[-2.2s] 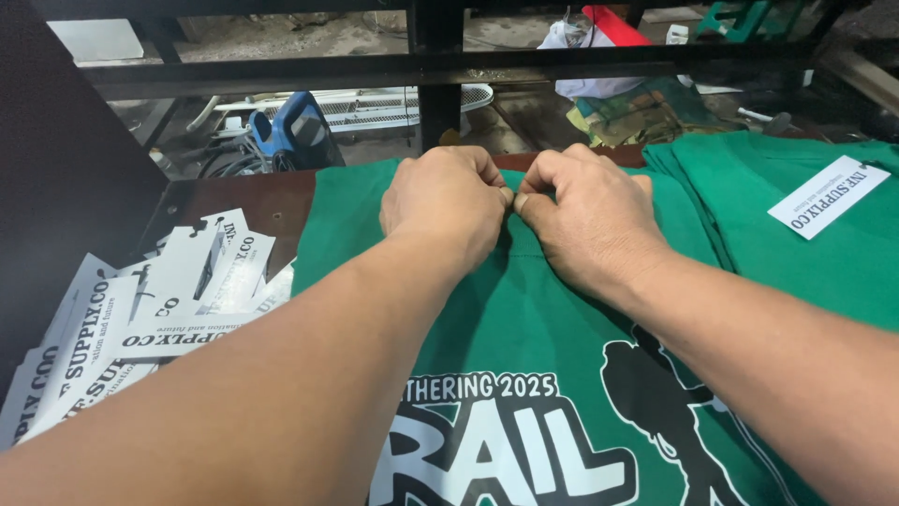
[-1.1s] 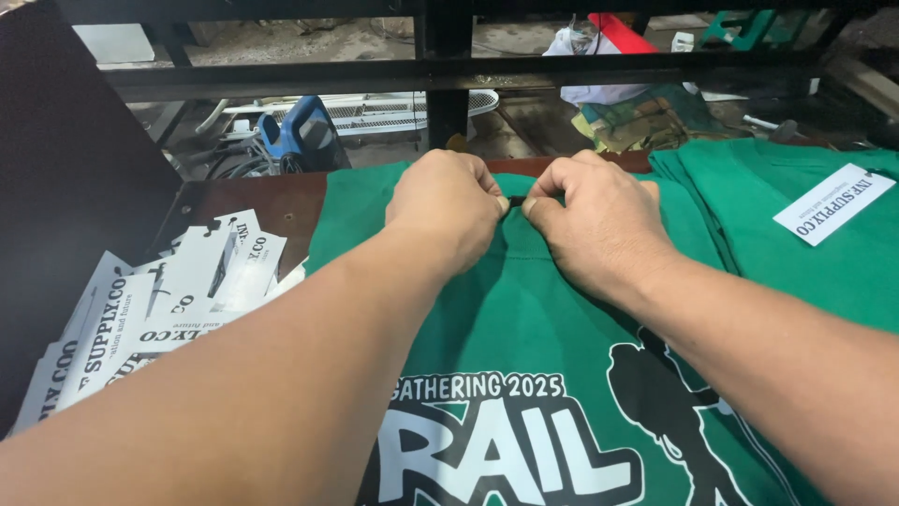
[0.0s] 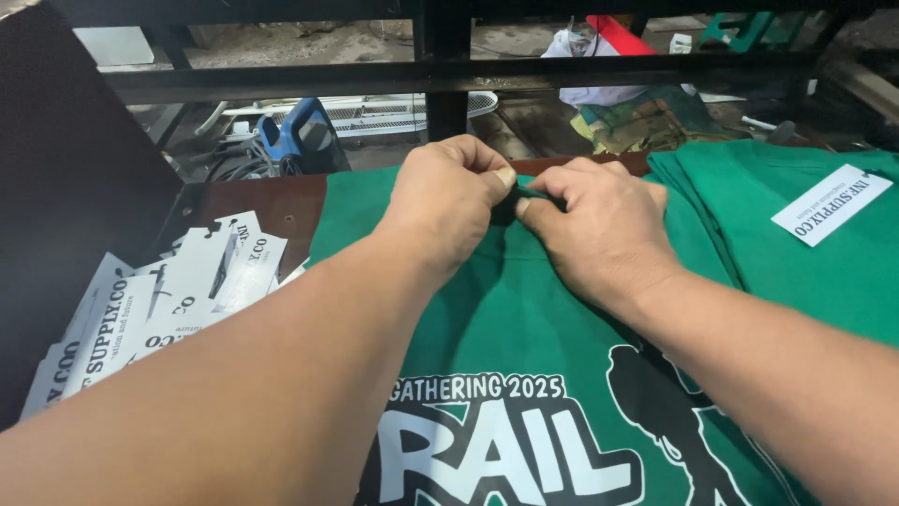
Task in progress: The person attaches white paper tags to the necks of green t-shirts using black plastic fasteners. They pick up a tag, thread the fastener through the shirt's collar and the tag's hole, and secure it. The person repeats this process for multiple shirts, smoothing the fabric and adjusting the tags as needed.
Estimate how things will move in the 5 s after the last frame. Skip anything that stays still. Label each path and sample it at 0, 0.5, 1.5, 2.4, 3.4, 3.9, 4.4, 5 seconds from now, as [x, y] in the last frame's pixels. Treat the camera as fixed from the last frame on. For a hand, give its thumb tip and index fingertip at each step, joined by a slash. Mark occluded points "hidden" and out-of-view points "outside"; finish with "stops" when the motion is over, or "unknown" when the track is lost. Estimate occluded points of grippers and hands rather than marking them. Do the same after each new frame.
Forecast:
left hand: [501, 184]/[509, 188] [501, 192]/[512, 192] [499, 189]/[509, 195] [481, 201]/[490, 202] [480, 184]/[492, 194] [491, 179]/[507, 187] [497, 198]/[505, 200] [479, 186]/[489, 186]

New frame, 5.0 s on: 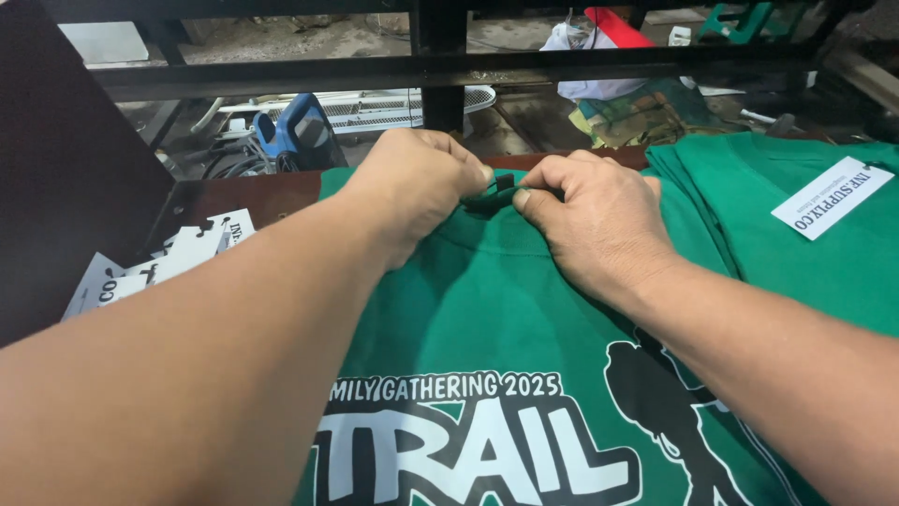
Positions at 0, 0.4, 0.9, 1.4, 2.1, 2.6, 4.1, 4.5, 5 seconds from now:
green printed t-shirt: [520, 353] [522, 352] [523, 352] [523, 352] [521, 352] [521, 353] [514, 353] [512, 355] [500, 357]
white paper tag with black string: [172, 336] [172, 336] [172, 336] [172, 336] [172, 336] [172, 336] hidden hidden [374, 272]
left hand: [476, 180]/[485, 180] [482, 195]/[490, 197] [483, 186]/[487, 193] [478, 195]/[489, 199] [485, 192]/[496, 196] [500, 196]/[508, 200] [466, 178]/[480, 171] [471, 157]/[475, 167] [460, 143]/[455, 144]
right hand: [521, 192]/[520, 206] [521, 194]/[521, 206] [523, 196]/[522, 204] [524, 194]/[522, 206] [522, 195]/[522, 206] [524, 186]/[528, 178] [556, 184]/[553, 195] [552, 188]/[555, 167] [580, 168]/[574, 155]

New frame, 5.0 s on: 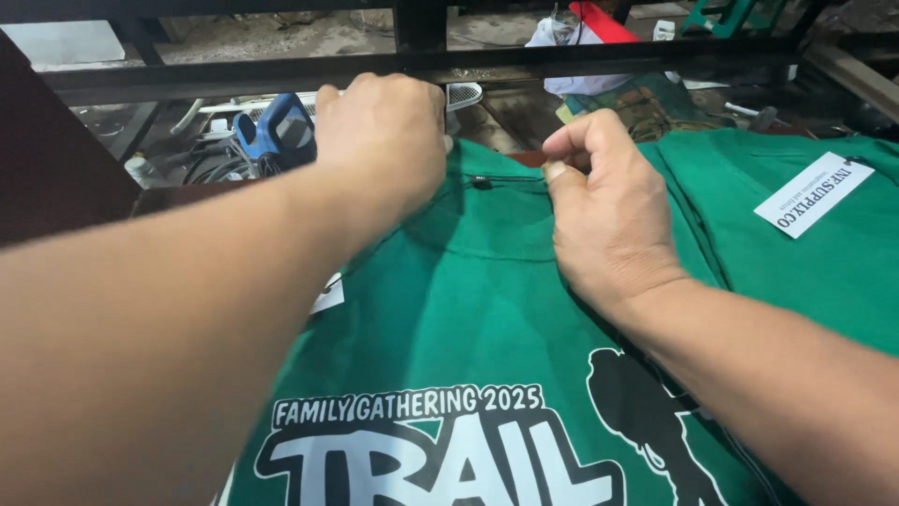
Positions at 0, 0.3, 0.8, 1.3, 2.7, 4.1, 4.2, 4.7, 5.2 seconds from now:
green printed t-shirt: [480, 365] [513, 367] stops
white paper tag with black string: [327, 292] [257, 318] [317, 246] [386, 230] [476, 216] [471, 261] [470, 263] [476, 286] [476, 286]
left hand: [436, 144]/[432, 145] [496, 217]/[460, 173] [542, 276]/[482, 210] [516, 259]/[435, 196] [532, 271]/[479, 215] [576, 410]/[539, 347] [576, 408]/[539, 350] [647, 470]/[607, 331] outside/[741, 494]
right hand: [559, 169]/[552, 156] [572, 166]/[568, 151] [625, 185]/[622, 170] [717, 192]/[713, 177] [529, 175]/[537, 176] [657, 284]/[659, 289] [670, 280]/[673, 296] [648, 315]/[621, 317] [672, 317]/[654, 298]

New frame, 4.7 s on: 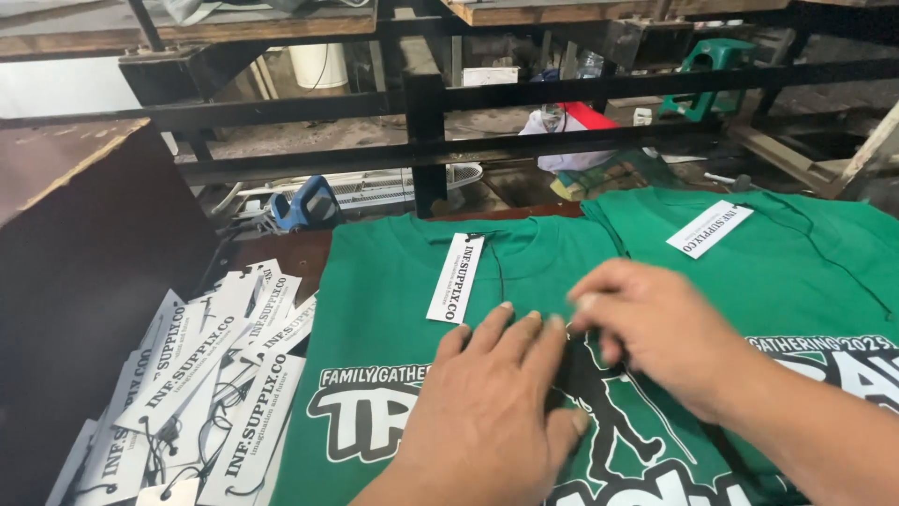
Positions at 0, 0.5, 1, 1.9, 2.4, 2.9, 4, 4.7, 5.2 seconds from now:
green printed t-shirt: [485, 372] [485, 372] [496, 387] [491, 374] [461, 380] [469, 372] [512, 361] [707, 306] [763, 318]
left hand: [585, 416]/[554, 321] [646, 476]/[647, 424] outside/[605, 404] [663, 498]/[604, 430] [516, 357]/[508, 417] [397, 330]/[420, 389] [671, 398]/[657, 355] outside outside
right hand: [584, 310]/[568, 314] [609, 317]/[599, 308] [619, 319]/[606, 304] [596, 316]/[626, 276] [638, 213]/[609, 267] [603, 219]/[592, 254] [585, 207]/[584, 199] [772, 139]/[781, 129] [844, 177]/[862, 152]

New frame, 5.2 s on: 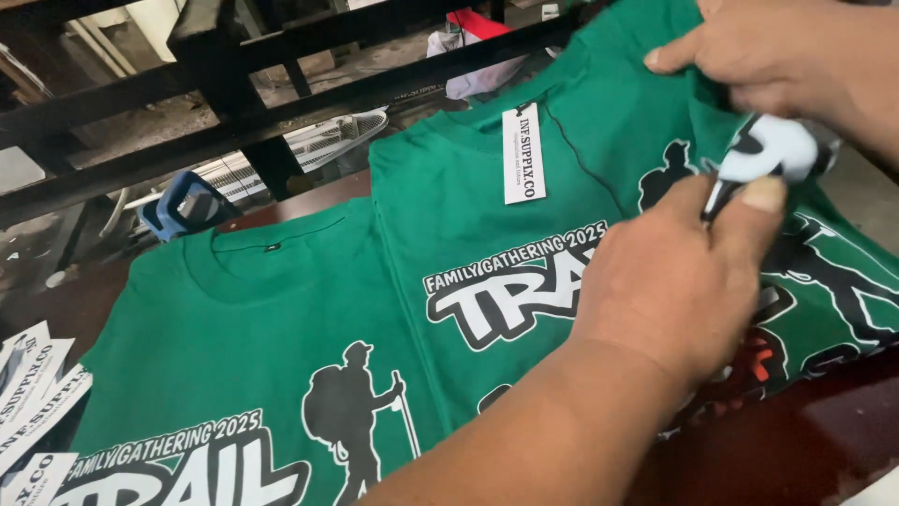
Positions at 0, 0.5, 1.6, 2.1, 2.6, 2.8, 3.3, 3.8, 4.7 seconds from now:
green printed t-shirt: [583, 246] [588, 248] [605, 251] stops
left hand: [761, 178]/[723, 198] [810, 316]/[716, 248] [611, 281]/[514, 229] [741, 387]/[711, 283] [771, 356]/[667, 242] [618, 340]/[569, 254] [224, 319]/[172, 277] [149, 342]/[139, 337] [219, 391]/[182, 336]
right hand: [644, 65]/[662, 28] [640, 123]/[643, 77] [608, 157]/[645, 105] [629, 163]/[657, 109] [634, 149]/[651, 94] [628, 172]/[648, 120] [354, 268]/[345, 213] [245, 352]/[260, 272] [248, 356]/[268, 273]

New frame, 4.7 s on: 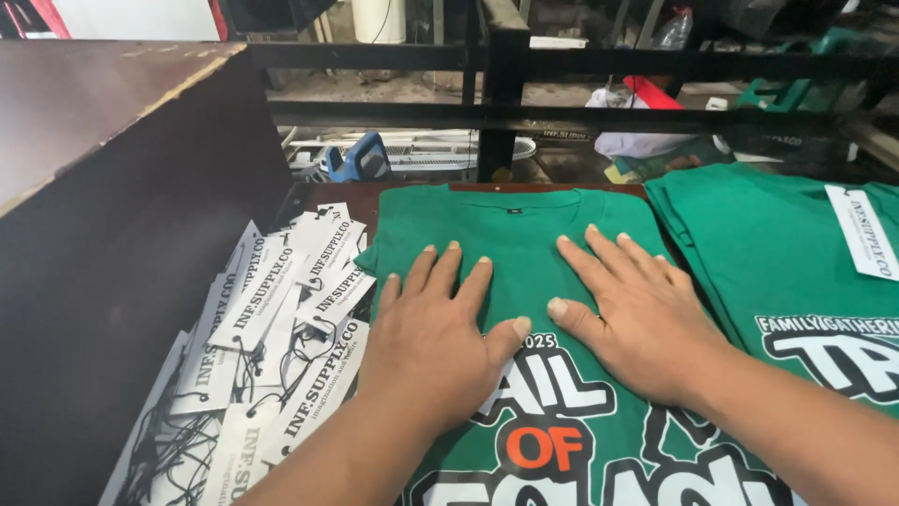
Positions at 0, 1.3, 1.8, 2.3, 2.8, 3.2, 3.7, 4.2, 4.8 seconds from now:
white paper tag with black string: [260, 298] [260, 298] [282, 283] [290, 244] [345, 161] [406, 145] [348, 188] [303, 298] [306, 301]
left hand: [525, 317]/[483, 261] [267, 320]/[223, 320] [268, 342]/[229, 332] [266, 288]/[265, 332] [330, 213]/[345, 216] [451, 204]/[446, 201] [386, 245]/[357, 235] [410, 250]/[347, 231] [543, 284]/[551, 277]
right hand: [552, 299]/[562, 238] [560, 303]/[567, 244] [560, 302]/[567, 243] [560, 302]/[568, 245] [550, 299]/[549, 255] [441, 284]/[463, 287] [571, 262]/[558, 273] [581, 260]/[560, 284] [567, 272]/[558, 291]

